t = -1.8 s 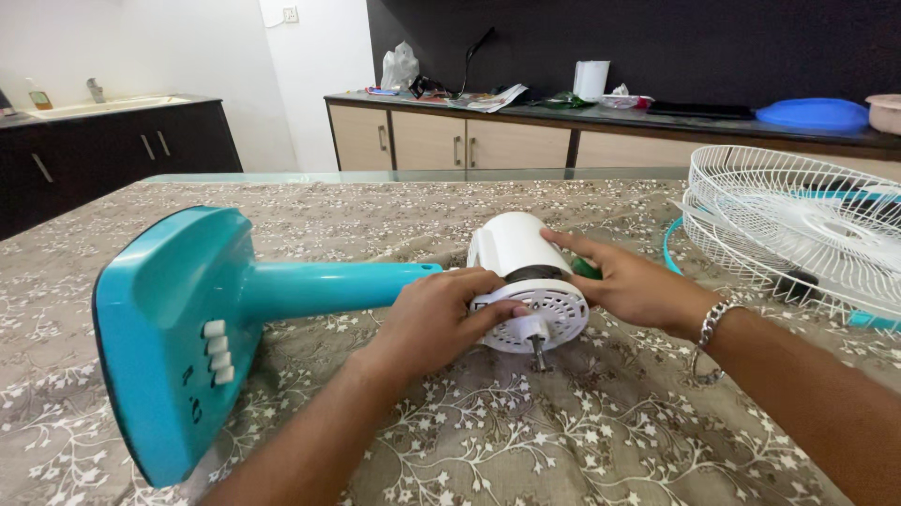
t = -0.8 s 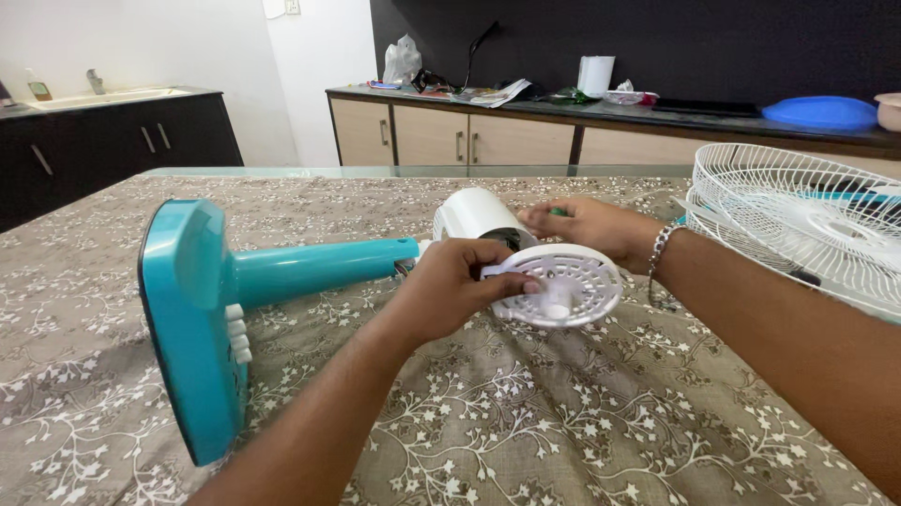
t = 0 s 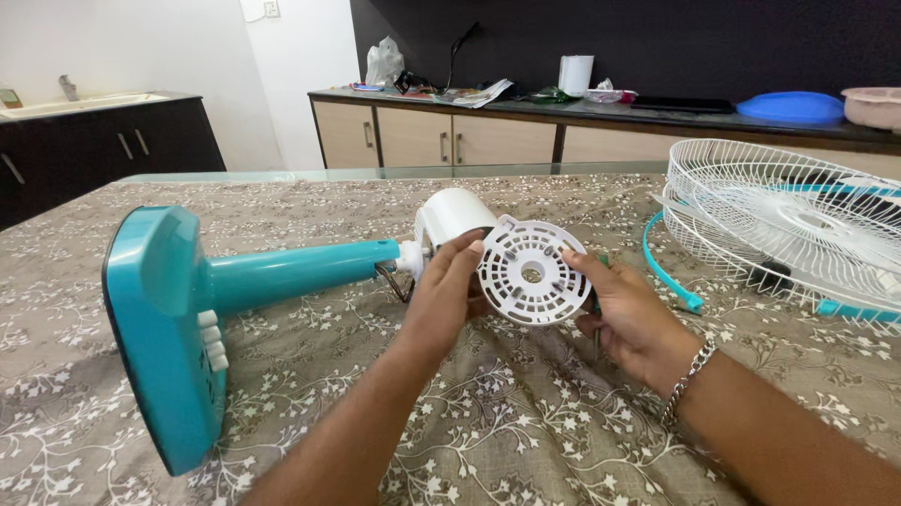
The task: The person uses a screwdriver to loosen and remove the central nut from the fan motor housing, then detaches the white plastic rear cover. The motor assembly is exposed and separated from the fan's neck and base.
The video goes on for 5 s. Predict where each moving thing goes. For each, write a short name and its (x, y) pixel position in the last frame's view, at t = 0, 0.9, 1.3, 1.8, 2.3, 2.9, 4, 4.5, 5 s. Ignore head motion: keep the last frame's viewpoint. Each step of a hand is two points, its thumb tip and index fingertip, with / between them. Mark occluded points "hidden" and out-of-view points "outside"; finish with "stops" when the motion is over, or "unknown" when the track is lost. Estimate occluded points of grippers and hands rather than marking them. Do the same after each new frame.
round white perforated motor cover: (534, 271) (541, 296) (537, 298) (529, 295) (523, 285) (524, 277) (615, 242) (610, 257) (686, 141)
green-handled screwdriver: (602, 267) (613, 284) (610, 281) (625, 292) (695, 279) (676, 255) (667, 251) (655, 260) (769, 143)
left hand: (475, 254)/(482, 237) (517, 300)/(503, 247) (515, 302)/(501, 250) (507, 297)/(494, 248) (496, 289)/(478, 243) (494, 281)/(489, 261) (499, 305)/(478, 281) (505, 321)/(499, 298) (500, 299)/(489, 295)
right hand: (570, 256)/(562, 271) (567, 271)/(557, 279) (588, 261)/(568, 297) (598, 256)/(579, 277) (662, 295)/(668, 291) (631, 249)/(630, 275) (635, 273)/(640, 270) (630, 285)/(638, 278) (719, 190)/(737, 181)

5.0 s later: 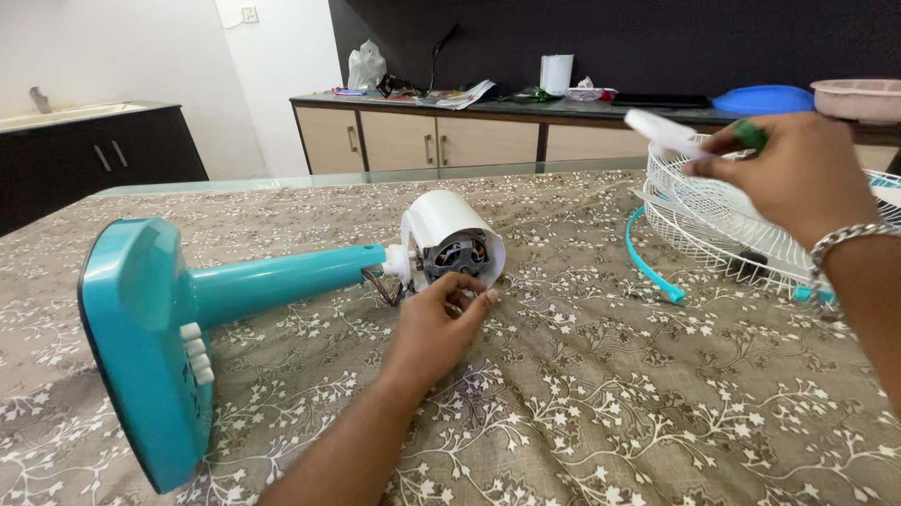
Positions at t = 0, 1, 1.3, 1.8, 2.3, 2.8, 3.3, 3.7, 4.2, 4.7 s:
teal table fan body with motor: (239, 290) (239, 290) (243, 286) (246, 285) (250, 275) (257, 256) (263, 225) (257, 210) (256, 210) (249, 195)
round white perforated motor cover: (667, 135) (778, 227) stops
white cylindrical motor housing: (446, 222) (446, 222) (446, 222) (446, 222) (446, 222) (476, 233) (439, 297) (452, 276) (462, 286) (468, 268)
green-handled screwdriver: (750, 135) (688, 179) (608, 277) (672, 287) (699, 350) stops
left hand: (491, 298)/(480, 294) (364, 254)/(353, 281) (374, 243)/(386, 266) (375, 242)/(377, 256) (380, 241)/(381, 257) (378, 234)/(390, 249) (349, 219)/(389, 241) (333, 208)/(378, 232) (325, 206)/(364, 225) (311, 185)/(354, 202)
right hand: (704, 183)/(722, 174) (656, 200)/(657, 203) (595, 270)/(581, 268) (651, 304)/(649, 310) (624, 290)/(648, 275) (563, 215)/(555, 221) (525, 226)/(473, 197) (518, 228)/(486, 201) (511, 348)/(507, 213) (506, 335)/(509, 211)

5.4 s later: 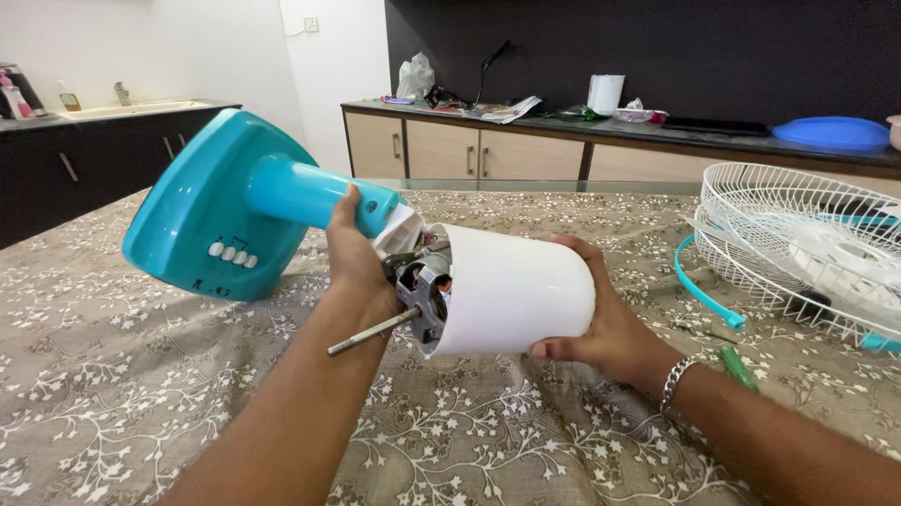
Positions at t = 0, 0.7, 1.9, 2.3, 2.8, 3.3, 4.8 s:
teal table fan body with motor: (301, 194) (288, 208) (314, 238) (321, 252) (319, 254) (321, 244) (328, 249)
white cylindrical motor housing: (512, 291) (628, 249) outside outside outside outside outside
green-handled screwdriver: (741, 371) (741, 371) (741, 371) (741, 371) (741, 371) (736, 366) (594, 304)
left hand: (346, 187)/(387, 200) (346, 203)/(394, 213) (410, 234)/(410, 251) (420, 261)/(429, 279) (383, 263)/(385, 288) (499, 299)/(481, 329) (492, 233)/(476, 236)
right hand: (530, 359)/(550, 240) (658, 303)/(661, 188) (869, 224)/(897, 223) (883, 235)/outside (816, 248)/(835, 263) (716, 375)/(742, 370) (576, 322)/(581, 316)

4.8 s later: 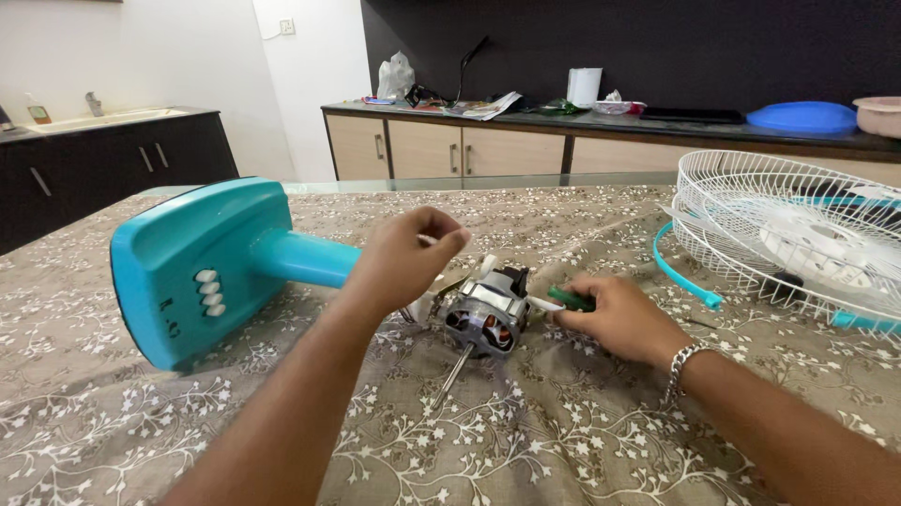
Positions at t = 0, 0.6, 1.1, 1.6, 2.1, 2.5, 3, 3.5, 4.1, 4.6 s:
green-handled screwdriver: (572, 299) (578, 312) stops
left hand: (466, 234)/(452, 237) (500, 267)/(486, 268) (497, 263)/(489, 264) (514, 274)/(504, 265) (528, 301)/(530, 290) (530, 299)/(534, 285) (530, 297)/(532, 284) (528, 296)/(531, 282) stops
right hand: (557, 317)/(562, 311) (559, 329)/(568, 319) (555, 321)/(568, 304) (556, 327)/(569, 309) (554, 333)/(566, 309) (555, 327)/(567, 327) (557, 326)/(566, 331) (555, 338)/(570, 321) (552, 329)/(572, 322) (561, 322)/(570, 329)

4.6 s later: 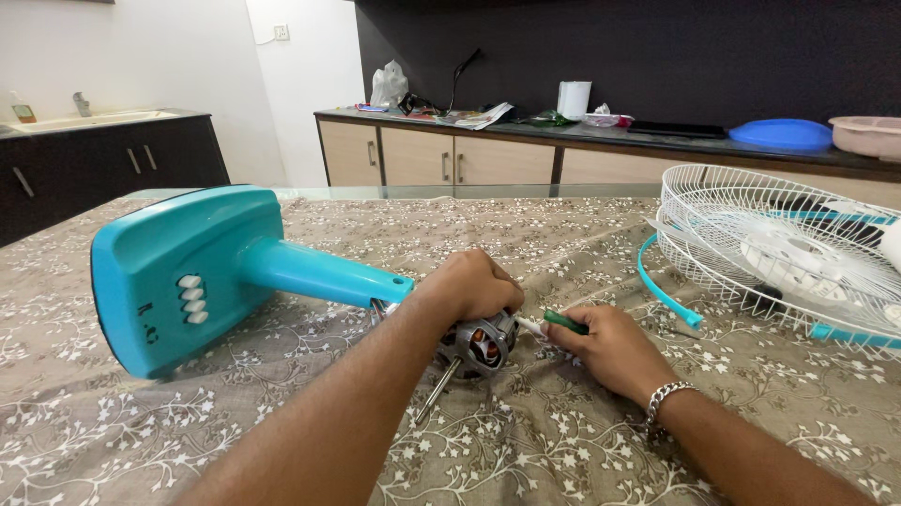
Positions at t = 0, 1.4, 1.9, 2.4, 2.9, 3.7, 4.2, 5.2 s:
green-handled screwdriver: (566, 323) (564, 329) (557, 326) (557, 326) (553, 329) (552, 330) (544, 335) (553, 322)
right hand: (547, 333)/(557, 341) (544, 337)/(555, 326) (539, 333)/(546, 316) (535, 332)/(549, 308) (531, 333)/(546, 306) (528, 330)/(543, 305) (524, 335)/(540, 303) (544, 331)/(546, 311)

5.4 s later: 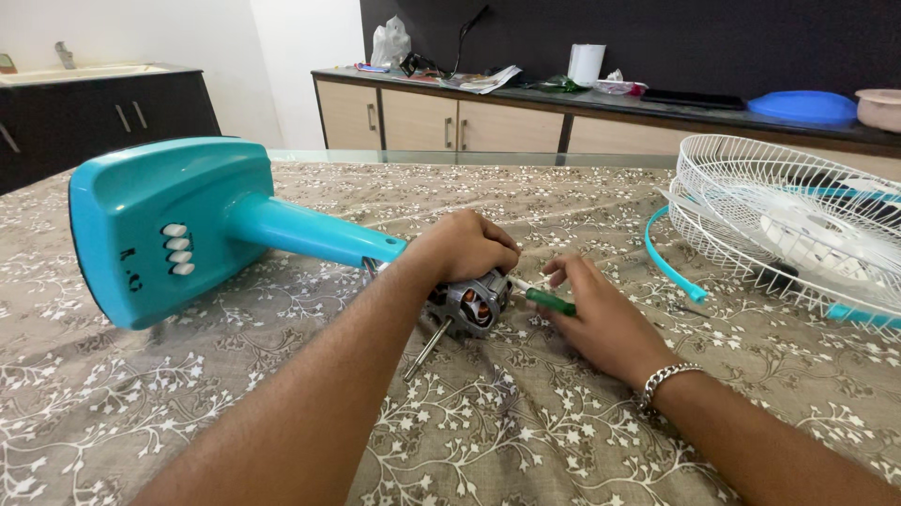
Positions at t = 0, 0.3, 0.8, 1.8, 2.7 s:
right hand: (540, 300)/(551, 272) (548, 296)/(553, 276) (547, 307)/(551, 276) (552, 317)/(551, 276) (551, 303)/(554, 276)

